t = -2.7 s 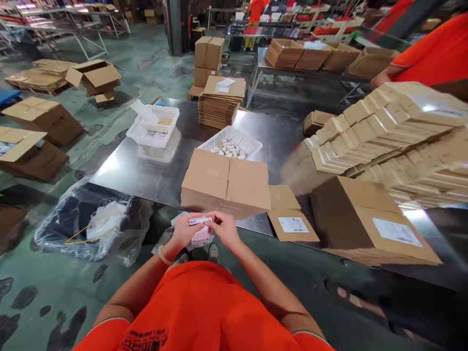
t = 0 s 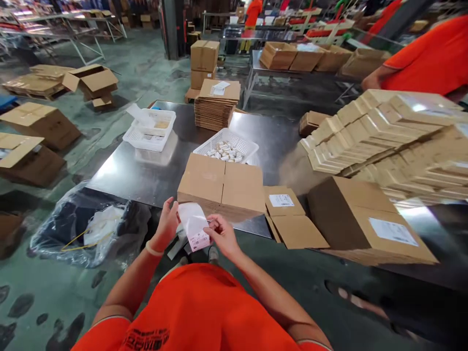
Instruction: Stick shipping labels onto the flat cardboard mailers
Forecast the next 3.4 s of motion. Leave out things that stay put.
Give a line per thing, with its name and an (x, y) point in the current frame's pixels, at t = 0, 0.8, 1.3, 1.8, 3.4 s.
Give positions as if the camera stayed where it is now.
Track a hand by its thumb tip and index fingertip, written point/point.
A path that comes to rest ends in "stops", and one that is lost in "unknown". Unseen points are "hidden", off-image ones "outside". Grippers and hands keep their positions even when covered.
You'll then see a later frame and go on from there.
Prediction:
strip of shipping labels: (194, 225) (200, 215) (196, 226) (194, 215) (189, 228)
flat cardboard mailer: (222, 183) (222, 183) (222, 183) (222, 181) (309, 223)
white shipping label: hidden (201, 193) (204, 174) (205, 173) (282, 202)
left hand: (184, 204)/(179, 196) (208, 219)/(205, 214) (198, 231)/(197, 228) (193, 201)/(195, 193) (172, 203)/(168, 199)
right hand: (201, 227)/(204, 224) (213, 182)/(211, 185) (208, 164)/(212, 148) (229, 167)/(233, 160) (195, 228)/(198, 221)

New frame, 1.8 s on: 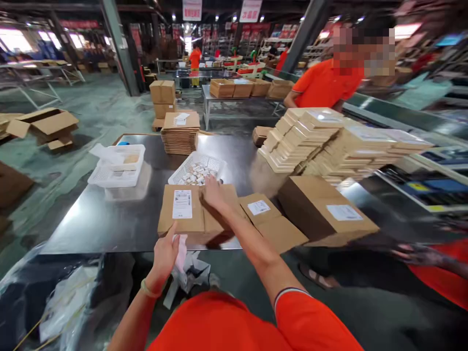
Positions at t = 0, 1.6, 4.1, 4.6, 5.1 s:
strip of shipping labels: (180, 252) (177, 271) (186, 254) (195, 260) (180, 275)
flat cardboard mailer: (201, 208) (283, 242) (283, 242) hidden hidden
flat cardboard mailer: hidden (200, 211) (212, 194) (277, 223) (277, 223)
white shipping label: (182, 204) (258, 218) hidden hidden hidden
white shipping label: hidden hidden (192, 188) (268, 209) (268, 209)
left hand: (177, 236)/(178, 225) (152, 248)/(148, 241) (188, 245)/(188, 230) (195, 269)/(192, 244) (176, 257)/(175, 244)
right hand: (205, 191)/(207, 182) (183, 269)/(185, 259) (249, 195)/(254, 196) (235, 243)/(240, 233) (183, 258)/(185, 252)

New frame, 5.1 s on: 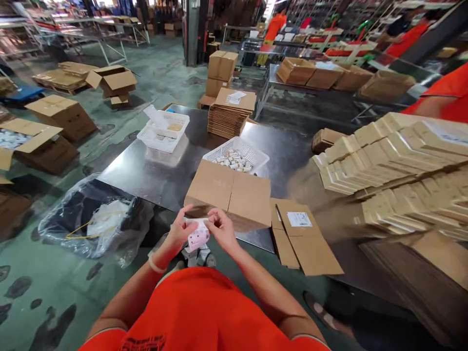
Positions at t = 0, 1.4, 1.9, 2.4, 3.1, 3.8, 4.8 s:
strip of shipping labels: (197, 235) (202, 231) (201, 224) (212, 232) (205, 234) (204, 219) (199, 221)
flat cardboard mailer: (230, 192) (230, 192) (220, 189) (336, 220) (312, 235) stops
white shipping label: (196, 223) (217, 178) (203, 180) (328, 196) (305, 215) stops
white shipping label: hidden hidden hidden hidden (201, 223) (204, 213) (212, 182)
left hand: (198, 219)/(197, 211) (204, 233)/(206, 228) (201, 212)/(202, 203) (211, 231)/(209, 225) (208, 221)/(204, 209) (213, 222)/(209, 215) unknown
right hand: (203, 222)/(205, 219) (197, 177)/(207, 163) (260, 201)/(261, 201) (345, 249)/(355, 254) (208, 220)/(212, 217) (216, 205)/(212, 209) (249, 177)/(252, 171)

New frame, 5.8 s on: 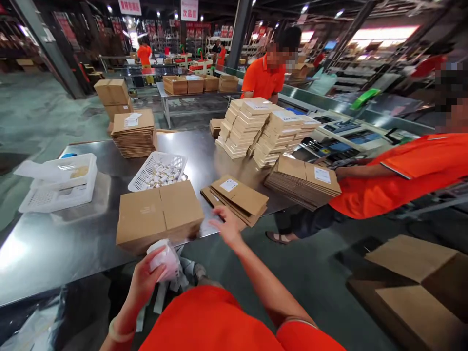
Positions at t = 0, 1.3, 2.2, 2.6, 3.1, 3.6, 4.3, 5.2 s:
strip of shipping labels: (165, 260) (153, 255) (153, 261) (155, 261) (156, 269) (146, 265) (148, 257) (154, 270)
flat cardboard mailer: (161, 211) (161, 211) (161, 211) (162, 207) (234, 176) (237, 197) stops
white shipping label: hidden (148, 237) (144, 210) (144, 210) (222, 164) (223, 187) stops
white shipping label: hidden hidden hidden hidden hidden hidden (145, 243) (150, 202)
left hand: (167, 262)/(164, 249) (160, 255)/(160, 251) (157, 250)/(155, 231) (154, 252)/(153, 231) (159, 259)/(159, 249) unknown
right hand: (194, 238)/(197, 226) (154, 218)/(154, 221) (171, 186)/(173, 179) (192, 196)/(195, 195) (248, 187)/(253, 186) (155, 269)/(161, 265) (152, 240)/(151, 246) (131, 215)/(137, 197)

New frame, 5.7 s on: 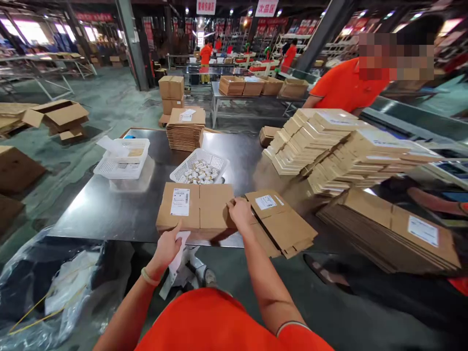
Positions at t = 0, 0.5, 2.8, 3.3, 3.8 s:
strip of shipping labels: (179, 250) (184, 263) (184, 259) (180, 249) (187, 257)
flat cardboard mailer: (198, 206) (281, 209) (279, 217) (279, 217) hidden
flat cardboard mailer: hidden (198, 207) (198, 207) (197, 204) (276, 218)
white shipping label: (180, 202) (266, 192) (263, 200) (263, 200) hidden
white shipping label: hidden hidden (181, 202) (179, 200) (265, 205)
left hand: (181, 239)/(183, 225) (187, 260)/(188, 248) (184, 252)/(188, 240) (182, 239)/(183, 224) (192, 260)/(191, 242)
right hand: (228, 203)/(230, 205) (293, 219)/(300, 224) (181, 195)/(186, 183) (227, 202)/(230, 203) (279, 221)/(290, 223)

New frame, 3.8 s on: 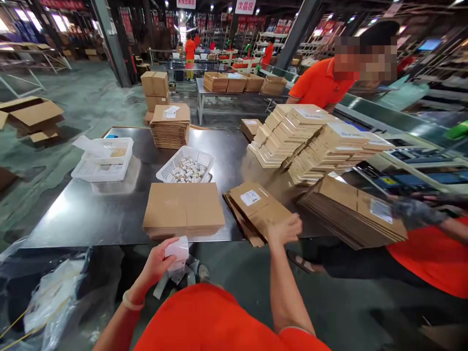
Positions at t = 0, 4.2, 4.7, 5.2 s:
strip of shipping labels: (177, 253) (164, 249) (167, 247) (168, 247)
white shipping label: hidden (164, 239) (171, 202) (169, 201)
right hand: (264, 211)/(274, 212) (174, 228)/(173, 234) (173, 191)/(175, 184) (202, 190)/(204, 186)

